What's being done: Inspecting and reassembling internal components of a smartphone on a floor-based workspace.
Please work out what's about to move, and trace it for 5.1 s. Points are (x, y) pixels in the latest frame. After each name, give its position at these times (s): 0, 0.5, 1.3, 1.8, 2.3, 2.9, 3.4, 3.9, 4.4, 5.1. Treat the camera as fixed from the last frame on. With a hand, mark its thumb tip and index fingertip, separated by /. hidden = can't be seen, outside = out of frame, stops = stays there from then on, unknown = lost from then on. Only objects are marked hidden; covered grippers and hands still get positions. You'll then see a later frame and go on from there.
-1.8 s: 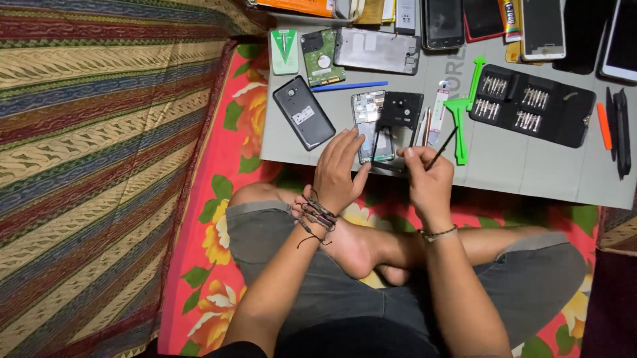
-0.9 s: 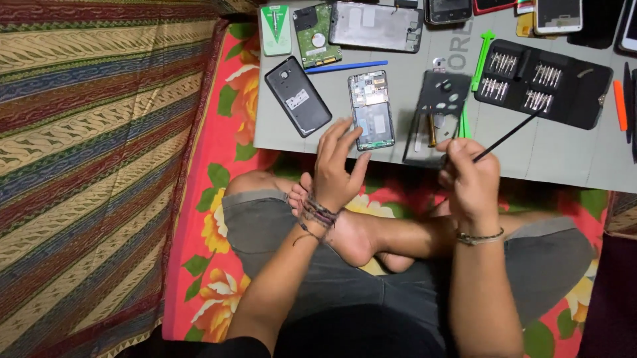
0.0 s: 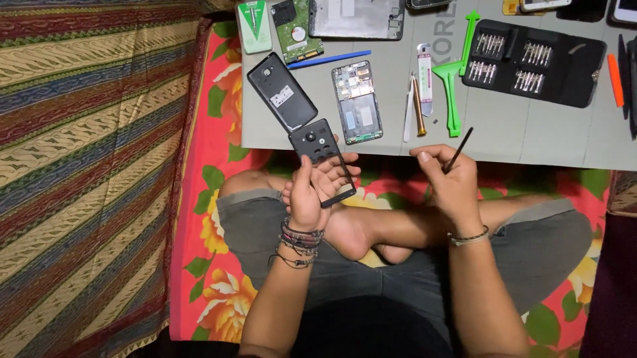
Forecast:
black plastic phone mid-frame: (322, 162) (308, 166) (330, 151) (444, 235) (444, 243) (438, 233) (437, 233) (424, 208) (357, 120) (362, 98)
thin dark-handled brush: (455, 156) (371, 176) (418, 187) (442, 167) (444, 179) (437, 171) (434, 172) (431, 171) (419, 156) (407, 124)
left hand: (294, 147)/(347, 146) (277, 156)/(333, 152) (292, 154)/(349, 124) (433, 275)/(398, 162) (432, 253)/(311, 238) (442, 253)/(337, 240) (440, 254)/(327, 233) (401, 218)/(335, 165) (348, 144)/(351, 147) (362, 138)/(350, 117)
right hand: (419, 157)/(412, 152) (377, 169)/(374, 142) (377, 190)/(371, 180) (379, 197)/(382, 197) (384, 208)/(371, 198) (392, 200)/(379, 192) (388, 198)/(379, 190) (386, 193)/(380, 187) (385, 160)/(385, 158) (389, 131)/(388, 134)

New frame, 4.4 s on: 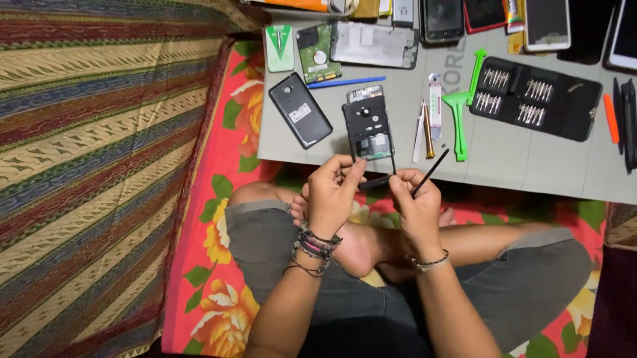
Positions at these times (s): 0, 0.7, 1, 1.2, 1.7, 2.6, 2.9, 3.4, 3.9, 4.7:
black plastic phone mid-frame: (369, 140) (373, 120) stops
thin dark-handled brush: (426, 177) (414, 146) (408, 147) (406, 146) (389, 172) (386, 174) (382, 174) (385, 179) (394, 152) (381, 183)
left hand: (361, 162)/(363, 165) (371, 158)/(362, 137) (372, 156)/(362, 138) (372, 157)/(363, 139) (374, 159)/(364, 132) (379, 159)/(365, 126) (377, 160)/(370, 122) (391, 146)/(386, 104) (388, 154)/(385, 105) (369, 175)/(375, 144)
right hand: (394, 180)/(393, 178) (396, 152)/(395, 155) (401, 152)/(403, 150) (400, 154)/(404, 147) (391, 172)/(398, 144) (386, 176)/(395, 142) (386, 178)/(394, 144) (385, 184)/(395, 143) (387, 163)/(394, 133) (389, 182)/(388, 151)

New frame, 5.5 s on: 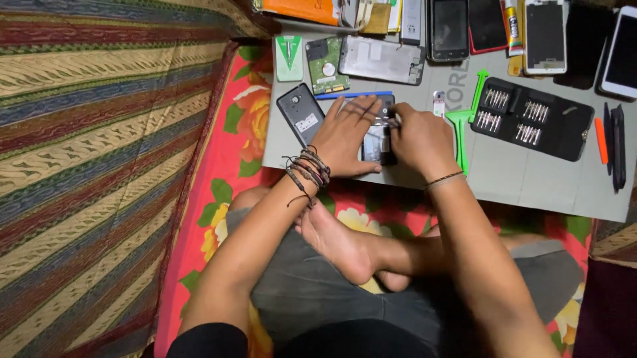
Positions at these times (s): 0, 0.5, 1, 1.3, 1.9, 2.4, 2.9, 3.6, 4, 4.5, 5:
black plastic phone mid-frame: (379, 129) (374, 125) (376, 122) (376, 123) (387, 150) (422, 208) (420, 229) (397, 222) (399, 223) (407, 217) (397, 209)
opened smartphone body: (377, 132) (373, 128) (376, 125) (377, 126) (388, 154) (424, 209) (423, 232) (400, 225) (401, 226) (409, 220) (399, 210)
thin dark-handled brush: (376, 117) (388, 99) (405, 86) (400, 90) (452, 141) (512, 206) (520, 244) (480, 235) (430, 223) (456, 220) (481, 216)
left hand: (380, 171)/(380, 99) (379, 165)/(373, 102) (382, 167)/(371, 104) (382, 168)/(370, 104) (371, 146)/(366, 112) (401, 217)/(413, 201) (410, 235)/(417, 216) (371, 204)/(386, 195) (380, 205)/(387, 197) (386, 214)/(389, 202) (363, 197)/(363, 190)
right hand: (397, 128)/(396, 111) (387, 119)/(395, 121) (388, 118)/(396, 121) (388, 117)/(394, 119) (407, 151)/(416, 131) (427, 209)/(432, 194) (426, 228)/(430, 214) (410, 220)/(409, 211) (391, 225)/(400, 215) (407, 229)/(412, 216) (417, 215)/(421, 204)

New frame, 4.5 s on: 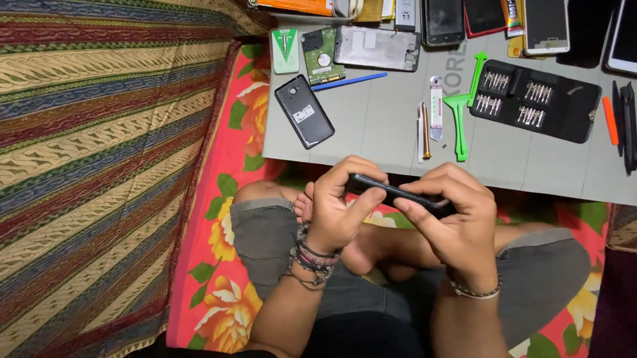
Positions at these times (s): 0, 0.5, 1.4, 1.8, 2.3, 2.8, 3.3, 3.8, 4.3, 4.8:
black plastic phone mid-frame: (398, 194) (389, 187) (399, 189) (392, 199) (393, 207) (373, 187) (386, 190) (393, 185) (393, 168) (397, 162)
opened smartphone body: (398, 194) (389, 186) (399, 189) (392, 197) (393, 205) (372, 185) (384, 189) (391, 185) (391, 168) (395, 163)
thin dark-handled brush: (447, 195) (472, 192) (469, 178) (446, 172) (426, 167) (396, 168) (468, 160) (472, 161) (474, 135) (455, 149)
left hand: (379, 194)/(381, 181) (356, 177)/(358, 172) (386, 181)/(392, 176) (386, 181)/(393, 182) (395, 168)/(388, 196) (342, 149)/(353, 165) (361, 165)/(366, 164) (361, 172)/(366, 179) (386, 179)/(388, 190) (375, 177)/(387, 188)
right hand: (400, 207)/(404, 194) (410, 194)/(414, 183) (420, 174)/(410, 168) (409, 169)/(401, 180) (404, 170)/(400, 190) (395, 184)/(393, 202) (446, 179)/(418, 184) (429, 180)/(416, 181) (421, 167)/(424, 172) (413, 165)/(413, 171)

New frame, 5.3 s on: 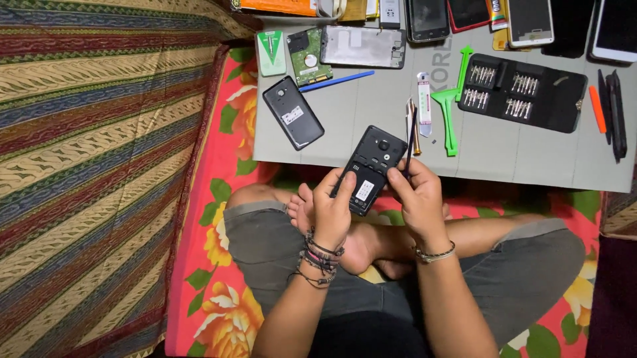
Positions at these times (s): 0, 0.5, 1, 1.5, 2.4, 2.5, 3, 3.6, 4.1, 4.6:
black plastic phone mid-frame: (368, 170) (359, 163) (371, 130) (373, 128) (375, 126) (375, 125) (378, 117) stops
opened smartphone body: (367, 172) (358, 165) (370, 132) (372, 130) (375, 128) (375, 127) (378, 119) stops
thin dark-handled brush: (410, 146) (394, 151) (422, 159) (412, 160) (436, 94) (437, 95) (435, 111) stops
gold precision screwdriver: (415, 129) (415, 129) (415, 129) (415, 129) (415, 129) (415, 129) (428, 140) (344, 200) (333, 216) (309, 122)
left hand: (352, 173)/(362, 172) (371, 188)/(340, 150) (386, 153)/(358, 124) (385, 158)/(363, 134) (375, 165)/(366, 138) (375, 164)/(367, 138) (373, 158)/(373, 141) (343, 163)/(354, 154) (333, 184)/(338, 182) (302, 116)/(286, 94)
right hand: (394, 170)/(392, 173) (381, 175)/(380, 166) (404, 181)/(403, 172) (397, 181)/(397, 172) (428, 129)/(435, 117) (424, 134)/(433, 124) (428, 141)/(429, 130) (380, 191)/(380, 171) (368, 193)/(354, 182) (329, 114)/(328, 108)

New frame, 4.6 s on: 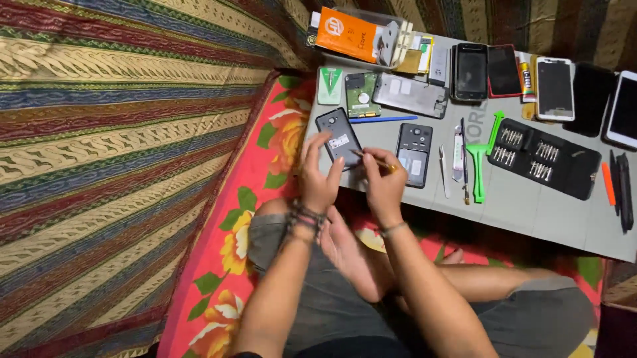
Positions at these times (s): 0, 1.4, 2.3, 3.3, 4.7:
gold precision screwdriver: (375, 161) (355, 164) (434, 199) (443, 218) (467, 234)
left hand: (343, 155)/(332, 134) (346, 176)/(327, 149) (380, 186)/(387, 174) (397, 197)/(402, 194) (410, 217)/(415, 210)
right hand: (365, 156)/(364, 151) (347, 161)/(347, 155) (442, 197)/(433, 190) (445, 214)/(435, 206) (459, 227)/(462, 229)

